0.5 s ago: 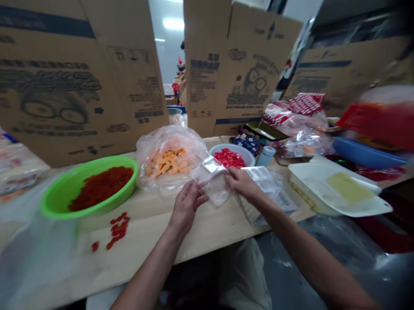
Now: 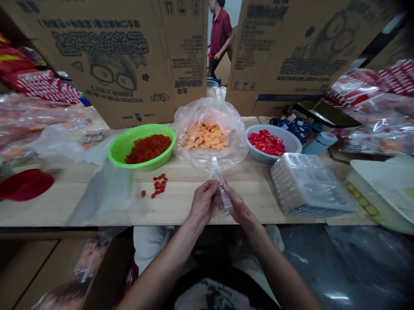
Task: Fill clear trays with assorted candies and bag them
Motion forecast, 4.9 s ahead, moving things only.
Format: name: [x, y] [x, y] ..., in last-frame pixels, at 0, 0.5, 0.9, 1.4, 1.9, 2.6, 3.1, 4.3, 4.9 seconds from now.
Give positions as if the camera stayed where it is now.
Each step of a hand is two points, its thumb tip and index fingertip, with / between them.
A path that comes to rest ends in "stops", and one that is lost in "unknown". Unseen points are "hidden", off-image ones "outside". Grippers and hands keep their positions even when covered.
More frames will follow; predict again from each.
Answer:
clear plastic compartment tray: [220, 188] [216, 202] [201, 200] [194, 202] stops
clear plastic compartment tray: [223, 190] [220, 205] [250, 191] [237, 192] stops
small red candy: hidden hidden hidden hidden hidden [193, 167] [206, 177] hidden [194, 189]
small red candy: hidden hidden hidden hidden hidden [152, 177] [198, 170] [241, 179] [241, 179]
left hand: [220, 183]/[218, 186] [217, 195]/[216, 199] [187, 203]/[183, 208] [188, 203]/[187, 190] [136, 189]/[140, 186] [154, 180]/[156, 180] [200, 172]/[203, 171] [231, 165]/[235, 164] [150, 190]/[152, 185]

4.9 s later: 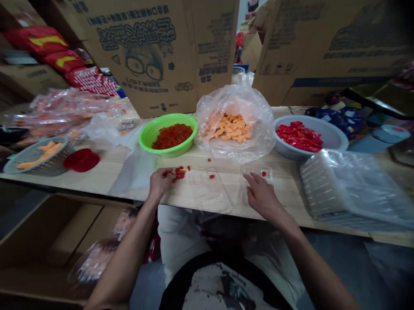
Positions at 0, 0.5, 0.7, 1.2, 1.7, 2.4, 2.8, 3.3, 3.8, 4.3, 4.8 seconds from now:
handful of red-orange gummies: hidden hidden hidden hidden [174, 131] [201, 164] [205, 168] [213, 167] [215, 168] [210, 168] [212, 163]
left hand: [172, 174]/[174, 170] [174, 174]/[174, 167] [162, 162]/[167, 156] [186, 143]/[189, 138] [177, 129]/[180, 128] [202, 161]/[205, 162] [205, 172]/[209, 173] [216, 170]/[220, 169] [217, 170]/[218, 172] [214, 171]/[216, 173] [217, 169]/[219, 168]
right hand: [249, 188]/[243, 176] [209, 164]/[206, 159] [207, 161]/[207, 156] [213, 166]/[209, 165] [215, 217]/[212, 197] [217, 213]/[216, 194] unknown

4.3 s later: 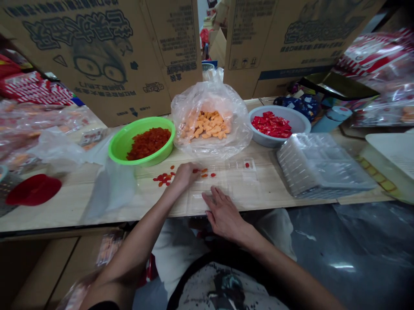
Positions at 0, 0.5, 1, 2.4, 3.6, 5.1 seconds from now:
handful of red-orange gummies: [195, 171] [197, 165] [211, 162] [209, 161] [240, 165] [244, 163]
left hand: [200, 172]/[202, 174] [202, 170]/[204, 168] [213, 165]/[214, 165] [211, 165]/[213, 166] [239, 169]/[242, 170] [248, 163]/[247, 164]
right hand: [209, 213]/[204, 194] [209, 213]/[204, 194] [209, 213]/[204, 193] [248, 203]/[242, 192] [254, 209]/[245, 197] [254, 209]/[246, 198]

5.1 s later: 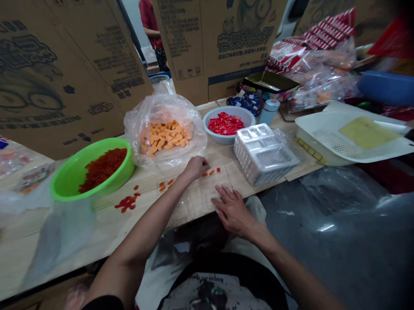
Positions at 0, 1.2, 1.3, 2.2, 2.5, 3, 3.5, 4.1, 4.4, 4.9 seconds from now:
left hand: [209, 167]/[209, 168] [210, 169]/[212, 168] [209, 169]/[211, 170] [211, 166]/[214, 166] [212, 162]/[215, 160] [208, 167]/[207, 169] [210, 224]/[207, 199] [160, 151]/[163, 149] unknown
right hand: [219, 211]/[211, 201] [219, 211]/[212, 202] [219, 211]/[211, 202] [223, 178]/[215, 172] [223, 181]/[215, 171] [223, 181]/[217, 170] [220, 180]/[220, 168] [178, 151]/[171, 142] [175, 145]/[173, 141] [176, 173]/[175, 169]

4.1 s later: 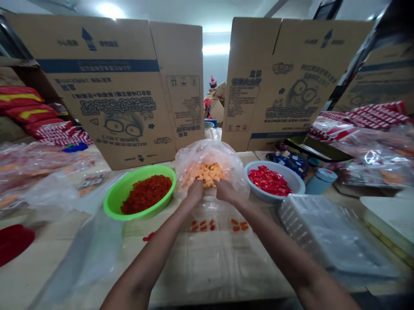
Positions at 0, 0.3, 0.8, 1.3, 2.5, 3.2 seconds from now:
pale orange candy pieces: hidden hidden [189, 219] [205, 266] [201, 265] [201, 265]
pale orange candy pieces: hidden hidden [219, 213] [216, 264] stops
pale orange candy pieces: hidden hidden hidden hidden [218, 202] [257, 261]
pale orange candy pieces: hidden hidden hidden hidden [245, 201] [272, 257]
right hand: [220, 193]/[214, 181] [216, 185]/[214, 180] [224, 222]/[220, 216] [224, 272]/[222, 269] [247, 204]/[242, 198] [279, 254]/[276, 253]

